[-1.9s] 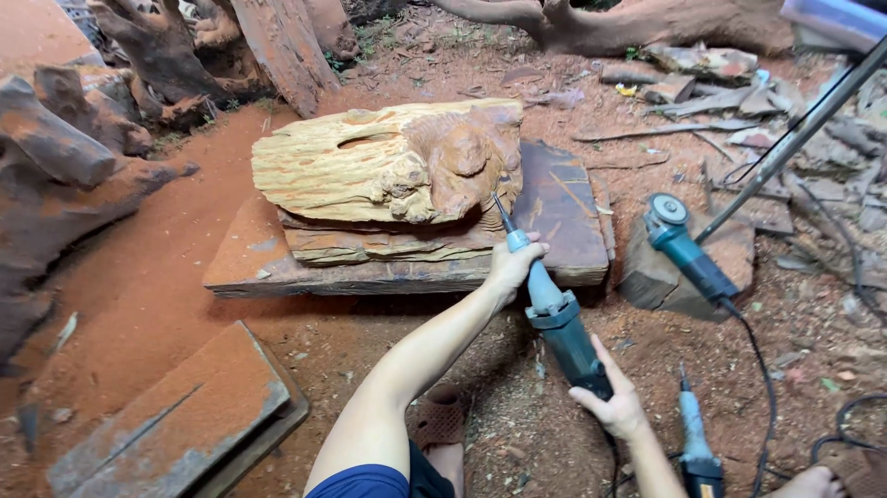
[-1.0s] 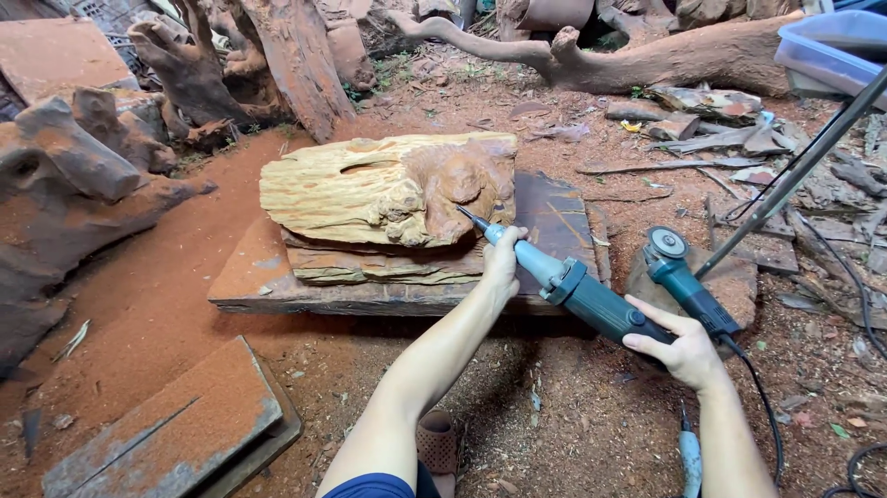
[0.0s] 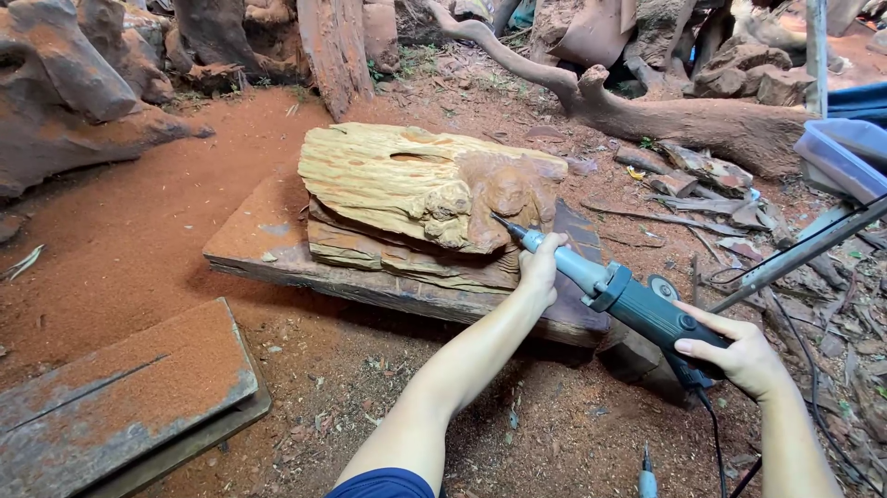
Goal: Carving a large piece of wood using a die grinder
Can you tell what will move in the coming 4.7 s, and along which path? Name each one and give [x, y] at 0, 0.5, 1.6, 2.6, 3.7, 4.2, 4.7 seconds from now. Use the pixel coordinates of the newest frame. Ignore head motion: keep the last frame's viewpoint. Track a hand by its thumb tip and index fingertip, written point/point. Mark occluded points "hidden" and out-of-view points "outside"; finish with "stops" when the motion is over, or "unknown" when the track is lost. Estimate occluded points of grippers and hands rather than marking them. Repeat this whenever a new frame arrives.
teal and grey die grinder: [615, 290] [617, 294] [594, 327] [539, 343] [532, 355] stops
left hand: [564, 236]/[561, 242] [565, 240]/[561, 244] [561, 268]/[548, 268] [539, 284]/[535, 269] [538, 294]/[539, 278] stops
right hand: [681, 349]/[676, 305] [683, 353]/[679, 307] [641, 393]/[642, 353] [555, 413]/[570, 380] [541, 422]/[555, 390] [537, 425]/[552, 394] [534, 426]/[549, 393]

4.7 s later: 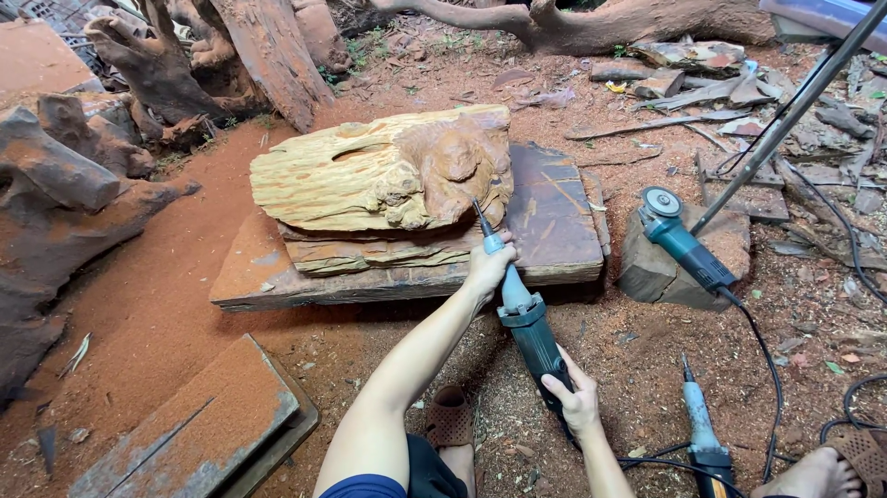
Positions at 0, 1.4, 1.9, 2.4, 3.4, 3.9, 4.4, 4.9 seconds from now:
teal and grey die grinder: [524, 315] [412, 430] [431, 441] [437, 414] [501, 323] [497, 307] [498, 311] [504, 302]
left hand: [517, 252]/[514, 235] [385, 380]/[390, 373] [416, 379]/[420, 373] [416, 368]/[419, 361] [511, 256]/[503, 247] [497, 244]/[495, 239] [490, 245]/[482, 251] [492, 240]/[488, 242]
right hand: [544, 378]/[555, 343] [607, 292]/[649, 252] [637, 277]/[646, 232] [540, 365]/[554, 332] [503, 394]/[517, 363] [503, 373]/[513, 342] [498, 374]/[509, 351] [511, 361]/[519, 332]

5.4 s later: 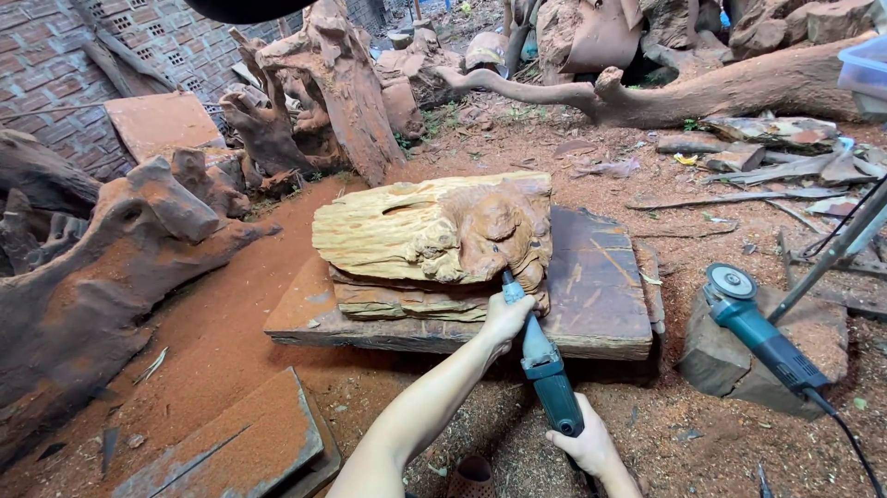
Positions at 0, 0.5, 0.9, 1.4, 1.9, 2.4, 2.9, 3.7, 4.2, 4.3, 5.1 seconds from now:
teal and grey die grinder: [543, 367] [544, 364] [547, 363] [544, 368] [542, 381] [541, 383] [536, 383] [536, 379] [541, 377] [542, 379] [534, 381]
left hand: [535, 301]/[533, 304] [534, 299]/[537, 299] [534, 302]/[537, 303] [539, 304]/[538, 304] [540, 314]/[537, 314] [542, 317]/[532, 320] [539, 316]/[534, 316] [536, 316]/[533, 315] [543, 317]/[539, 317] [544, 318]/[539, 318] [533, 316]/[531, 314]
right hand: [548, 433]/[560, 400] [549, 431]/[562, 396] [555, 431]/[567, 392] [548, 435]/[563, 400] [537, 445]/[552, 416] [534, 451]/[550, 421] [533, 451]/[552, 418] [538, 452]/[554, 417] [546, 450]/[560, 419] [547, 451]/[560, 420] [536, 452]/[552, 421]

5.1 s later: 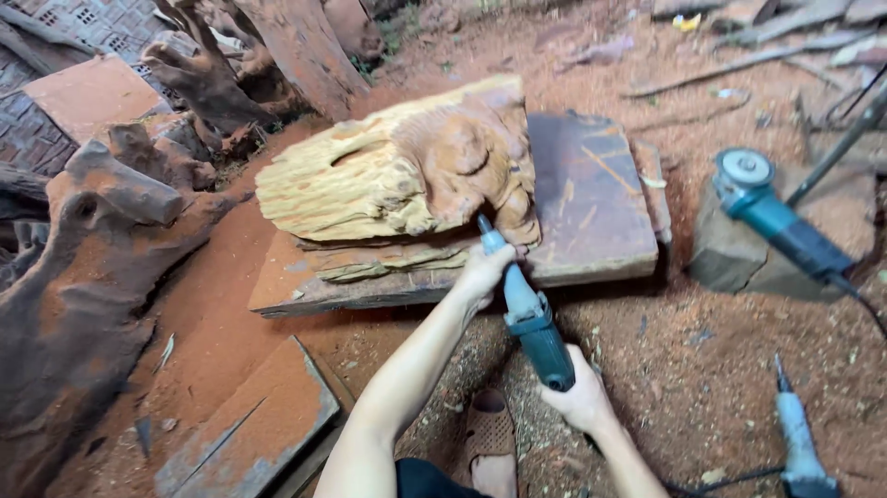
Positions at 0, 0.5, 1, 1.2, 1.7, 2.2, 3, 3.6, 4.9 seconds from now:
teal and grey die grinder: [529, 318] [529, 323] [526, 320] [526, 320] [529, 313] [538, 306] [554, 290] [549, 289] [533, 311]
left hand: [519, 250]/[517, 249] [519, 254]/[512, 256] [517, 253]/[510, 254] [517, 254]/[509, 254] [516, 248]/[512, 246] [521, 237]/[522, 243] [525, 231]/[523, 232] [520, 231]/[522, 230] [531, 238]/[532, 238]
right hand: [539, 388]/[553, 354] [535, 392]/[551, 357] [532, 388]/[547, 354] [530, 387]/[546, 353] [535, 378]/[551, 345] [551, 368]/[562, 330] [580, 351]/[584, 304] [579, 351]/[583, 307] [527, 386]/[540, 364]

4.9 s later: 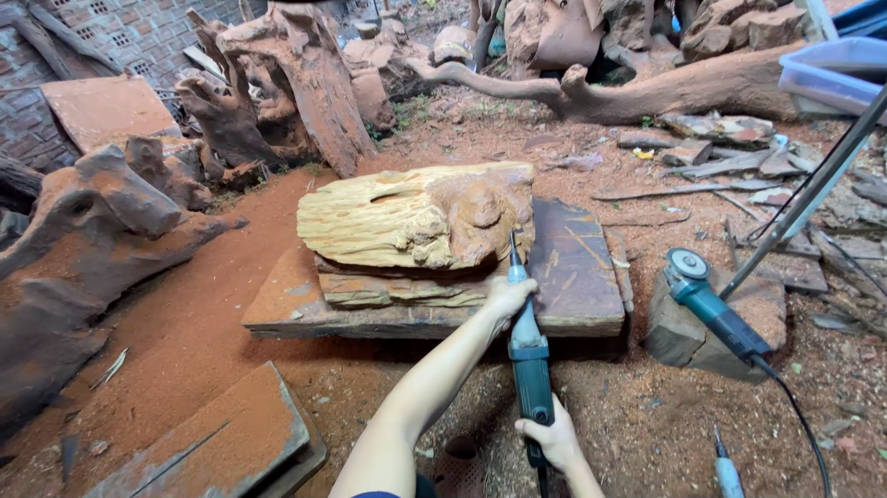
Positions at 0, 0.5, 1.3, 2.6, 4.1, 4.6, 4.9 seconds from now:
teal and grey die grinder: [529, 351] [528, 347] [523, 349] [523, 360] [523, 374] stops
left hand: [534, 287]/[535, 288] [544, 285]/[539, 284] [537, 289]/[531, 292] [537, 298]/[530, 301] [532, 306]/[526, 307] [523, 309]/[520, 304] [523, 310]/[520, 300]
right hand: [517, 422]/[529, 404] [511, 420]/[527, 404] [505, 422]/[519, 410] [504, 430]/[521, 415] [511, 443]/[529, 423] [514, 448]/[532, 420] [516, 452]/[534, 420]

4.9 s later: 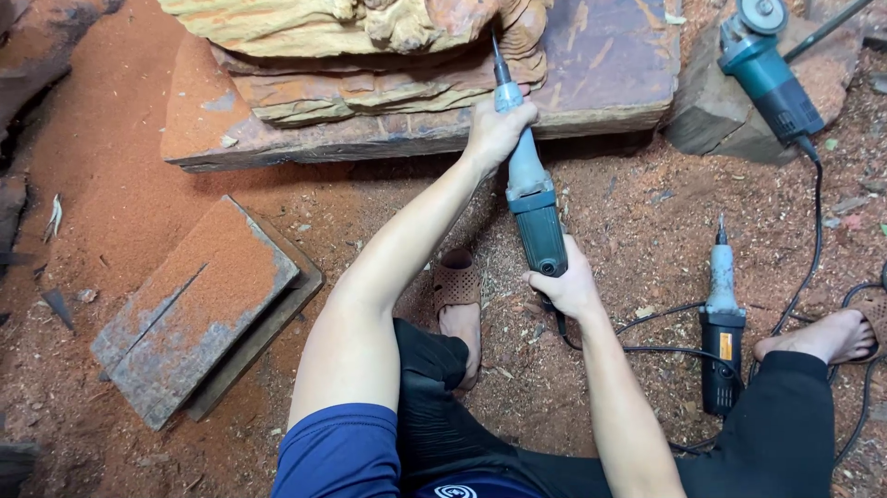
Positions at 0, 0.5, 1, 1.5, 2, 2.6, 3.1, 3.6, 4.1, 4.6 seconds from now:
teal and grey die grinder: [531, 198] [529, 197] [501, 209] [506, 203] [498, 208] [497, 211] [498, 208] [497, 208] [505, 207] [449, 268]
left hand: [536, 109]/[531, 93] [532, 111]/[534, 88] [498, 123]/[493, 101] [501, 118]/[489, 117] [490, 124]/[489, 99] [492, 127]/[486, 99] [497, 118]/[484, 100] [492, 124]/[481, 112] [499, 125]/[481, 117] [422, 201]/[419, 194]
right hand: [524, 276]/[543, 240] [528, 277]/[547, 242] [508, 288]/[542, 220] [508, 285]/[535, 215] [509, 287]/[531, 219] [499, 290]/[523, 221] [501, 289]/[522, 218] [504, 291]/[523, 224] [507, 291]/[527, 226] [513, 339]/[503, 271]

